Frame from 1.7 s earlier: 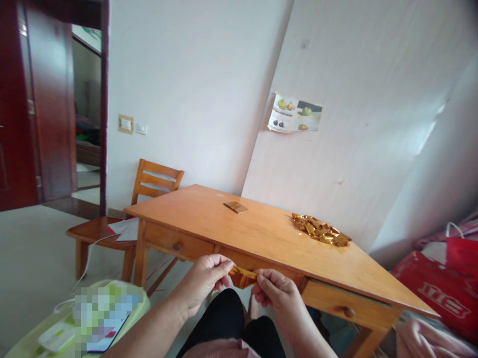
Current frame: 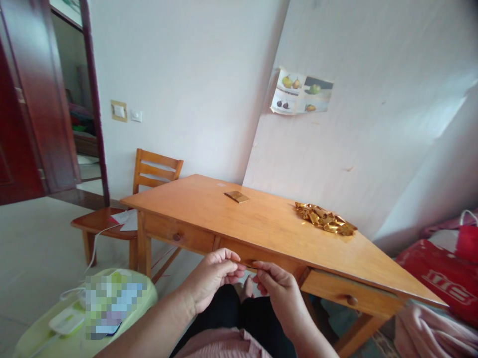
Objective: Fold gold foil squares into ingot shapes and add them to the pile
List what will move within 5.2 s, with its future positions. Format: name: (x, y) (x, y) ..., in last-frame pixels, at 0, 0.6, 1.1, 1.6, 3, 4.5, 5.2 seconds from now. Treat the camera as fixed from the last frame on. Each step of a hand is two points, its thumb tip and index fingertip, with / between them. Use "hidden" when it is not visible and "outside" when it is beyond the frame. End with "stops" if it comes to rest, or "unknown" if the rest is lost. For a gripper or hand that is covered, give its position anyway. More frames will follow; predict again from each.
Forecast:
left hand: (241, 265)/(238, 261) (247, 271)/(241, 266) (244, 275)/(239, 266) (240, 275)/(239, 267) (238, 274)/(238, 264) stops
right hand: (257, 269)/(253, 267) (258, 273)/(255, 270) (255, 276)/(254, 270) (251, 278)/(251, 271) (256, 276)/(255, 268) stops

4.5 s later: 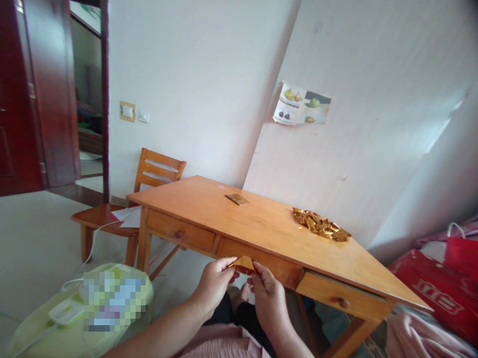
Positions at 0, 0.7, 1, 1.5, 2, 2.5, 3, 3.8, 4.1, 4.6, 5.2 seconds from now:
gold foil ingot: (243, 264) (243, 263) (243, 263) (243, 265) (245, 267) (245, 269) (242, 278) (247, 284) (247, 285) (247, 287) (252, 272)
left hand: (239, 267)/(242, 260) (237, 266)/(239, 258) (237, 266)/(240, 260) (237, 267)/(238, 261) (236, 270)/(238, 269) (234, 266)/(235, 271) (231, 267)/(232, 275) (240, 273)/(239, 282) (239, 273)/(236, 282) (239, 273)/(237, 281) (245, 288)/(242, 293)
right hand: (253, 273)/(250, 265) (255, 275)/(250, 272) (254, 274)/(248, 275) (255, 273)/(249, 278) (256, 273)/(253, 284) (257, 271)/(255, 286) (256, 273)/(252, 278) (252, 272)/(250, 281) (252, 271)/(252, 281) (251, 271)/(251, 280) (260, 260)/(258, 268)

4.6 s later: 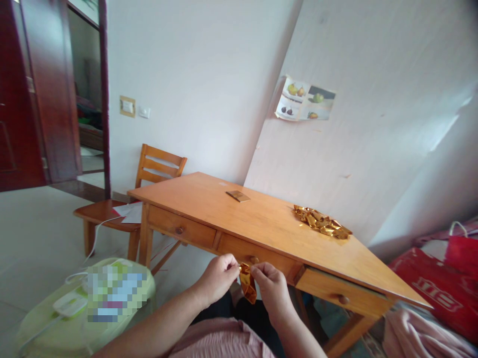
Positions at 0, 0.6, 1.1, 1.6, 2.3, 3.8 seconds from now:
gold foil ingot: (247, 282) (252, 268) (245, 262) (246, 263) (244, 267) (241, 263)
left hand: (240, 268)/(238, 277) (245, 283)/(243, 288) (238, 274)/(237, 281) (239, 276)/(237, 280) (239, 283)/(238, 284) (230, 262)/(235, 255)
right hand: (252, 267)/(251, 276) (261, 256)/(259, 264) (254, 266)/(253, 270) (250, 278)/(250, 283) (251, 282)/(251, 287) (252, 274)/(245, 273)

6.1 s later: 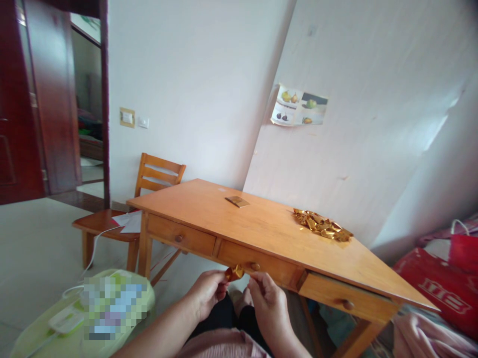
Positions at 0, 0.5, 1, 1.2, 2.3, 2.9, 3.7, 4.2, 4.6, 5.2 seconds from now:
gold foil ingot: (235, 272) (238, 274) (240, 276) (242, 276) (243, 275) (247, 269) (245, 272) (247, 274) (258, 251) (283, 222)
left hand: (231, 278)/(228, 280) (233, 273)/(235, 274) (232, 275)/(240, 273) (232, 276)/(241, 274) (234, 275)/(234, 281) (238, 274)/(240, 280) (238, 276)/(236, 280) (240, 278)/(238, 283) (240, 237)/(239, 243) (246, 205)/(245, 209)
right hand: (251, 281)/(248, 282) (248, 282)/(249, 289) (254, 284)/(252, 298) (256, 285)/(253, 298) (255, 278)/(255, 284) (239, 281)/(240, 295) (242, 285)/(245, 296) (245, 288)/(248, 297) (258, 259)/(259, 270) (278, 226)/(279, 233)

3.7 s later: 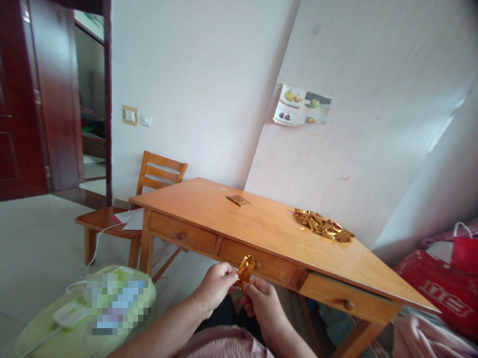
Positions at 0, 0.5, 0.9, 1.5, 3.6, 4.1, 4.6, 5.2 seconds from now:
gold foil ingot: (246, 271) (248, 272) (259, 250) (284, 222) (337, 223) hidden hidden hidden
left hand: (239, 274)/(237, 278) (241, 276)/(239, 281) (241, 236)/(240, 242) (247, 204)/(246, 208) unknown
right hand: (243, 283)/(246, 294) (246, 286)/(248, 295) (259, 258)/(260, 268) (280, 226)/(280, 232) (328, 224)/(330, 227) (309, 212)/(308, 219) (277, 219)/(281, 226) (279, 218)/(282, 226)

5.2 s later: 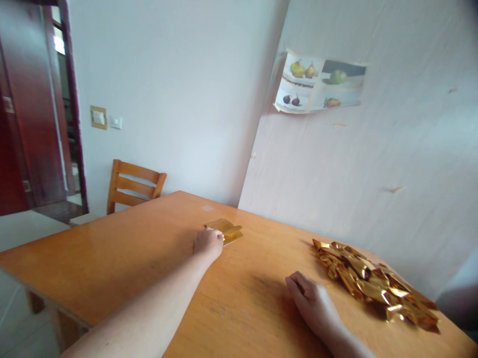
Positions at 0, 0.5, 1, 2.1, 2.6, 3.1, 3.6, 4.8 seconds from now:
gold foil square with white back: (226, 230) (240, 226) (261, 260) (265, 270) (266, 272) stops
left hand: (222, 236)/(223, 241) (228, 224)/(229, 229) (247, 244)/(244, 249) (256, 287)/(254, 292) (252, 288)/(252, 292) (253, 280)/(251, 287) (251, 289)/(252, 292) (251, 288)/(269, 297)
right hand: (288, 279)/(295, 295) (293, 277)/(298, 292) (290, 285)/(285, 257) (285, 298)/(281, 306) (282, 292)/(289, 309) (282, 295)/(286, 306) stops

